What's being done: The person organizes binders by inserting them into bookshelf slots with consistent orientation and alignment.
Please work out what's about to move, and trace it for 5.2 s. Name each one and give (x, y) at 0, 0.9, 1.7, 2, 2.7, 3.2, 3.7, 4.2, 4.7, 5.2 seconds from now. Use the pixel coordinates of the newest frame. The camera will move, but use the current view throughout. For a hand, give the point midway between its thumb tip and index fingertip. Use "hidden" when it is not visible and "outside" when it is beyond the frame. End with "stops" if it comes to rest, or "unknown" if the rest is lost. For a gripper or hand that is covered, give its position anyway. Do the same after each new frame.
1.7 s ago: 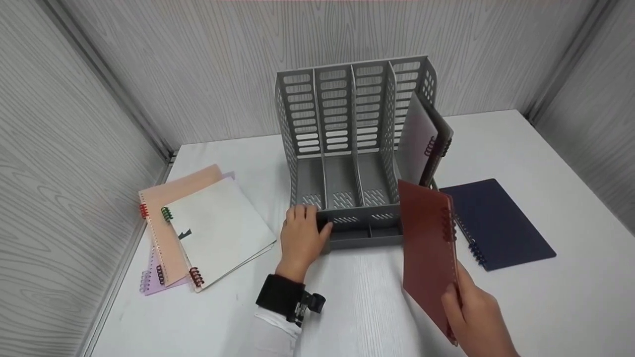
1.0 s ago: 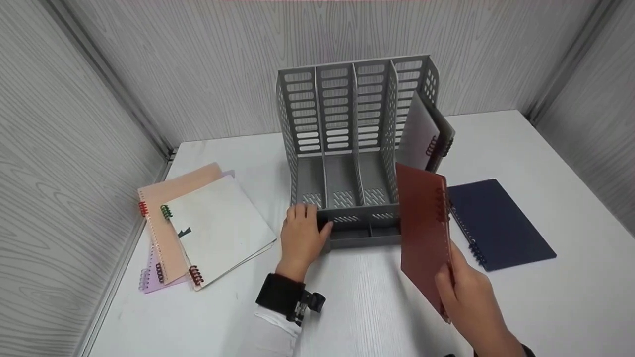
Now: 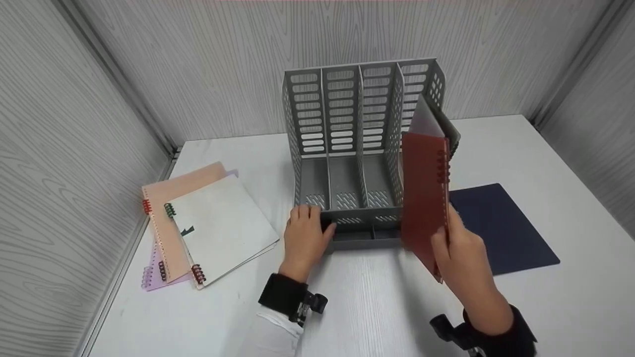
dark red ring-bound notebook: (425, 198) (424, 174) (424, 162) (420, 159) (409, 151) (404, 148) (398, 148) stops
right hand: (435, 208) (434, 185) (434, 170) (429, 166) (418, 155) (410, 152) (403, 151) (399, 150) (399, 154) (399, 166)

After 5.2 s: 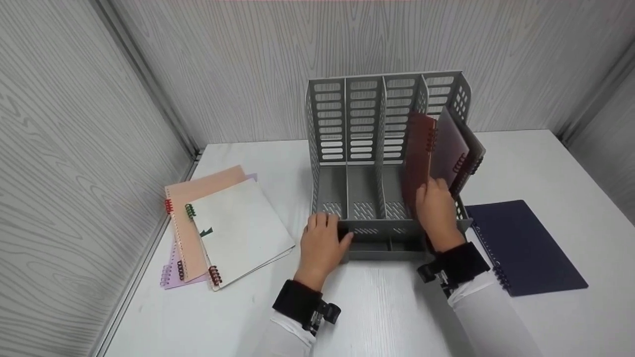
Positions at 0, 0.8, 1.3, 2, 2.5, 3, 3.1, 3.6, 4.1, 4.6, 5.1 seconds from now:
right hand: (420, 178) (413, 179) (415, 181) (413, 186) (414, 193) (426, 196) (429, 197) (447, 198) (469, 200) (479, 201) (481, 211)

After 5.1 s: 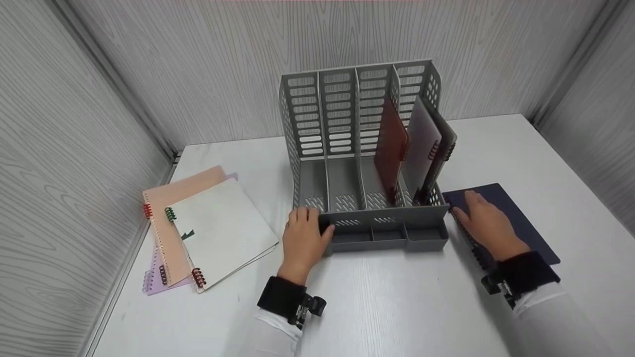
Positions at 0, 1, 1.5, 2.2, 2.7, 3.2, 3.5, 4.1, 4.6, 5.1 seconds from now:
navy blue ring-bound notebook: (513, 219) (513, 219) (506, 217) (512, 214) (507, 196) (514, 176) (514, 186) (520, 192) (520, 192) (509, 195)
right hand: (457, 196) (464, 221) (462, 226) (476, 213) (492, 204) (511, 190) (518, 191) (524, 196) (526, 204) (515, 212)

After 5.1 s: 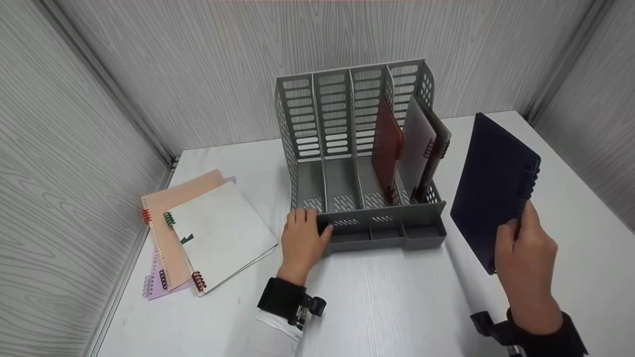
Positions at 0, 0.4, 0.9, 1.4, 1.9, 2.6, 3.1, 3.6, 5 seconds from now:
navy blue ring-bound notebook: (494, 188) (473, 192) (438, 203) (423, 207) (419, 199) (416, 179) (412, 168) (402, 156) (377, 141)
right hand: (509, 207) (489, 213) (458, 220) (441, 225) (437, 216) (436, 190) (429, 176) (417, 159) (387, 144)

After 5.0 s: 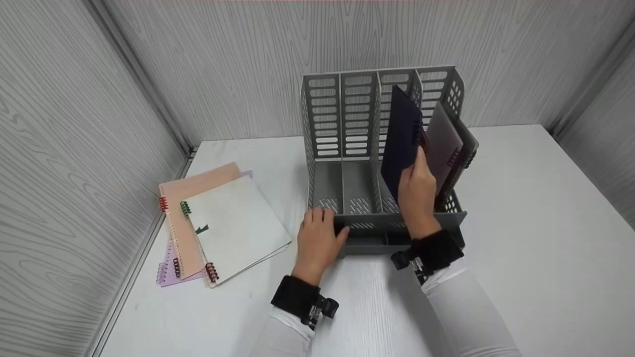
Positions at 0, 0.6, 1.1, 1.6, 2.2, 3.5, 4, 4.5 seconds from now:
navy blue ring-bound notebook: (401, 146) (394, 147) (388, 151) (382, 160) (383, 179) stops
left hand: (336, 215) (336, 215) (337, 216) (336, 215) (337, 215) (334, 214) (319, 220) (280, 221)
right hand: (411, 149) (400, 152) (390, 156) (381, 164) (381, 193) (425, 228) stops

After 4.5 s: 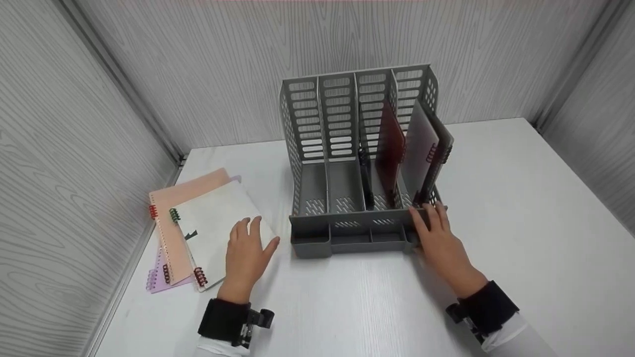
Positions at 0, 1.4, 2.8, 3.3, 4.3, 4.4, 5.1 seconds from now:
white ring-bound notebook: (223, 232) (223, 232) (223, 232) (224, 232) (228, 228) (228, 228) (217, 220)
left hand: (265, 223) (212, 241) (196, 261) (197, 260) (197, 245) (203, 245) (201, 239)

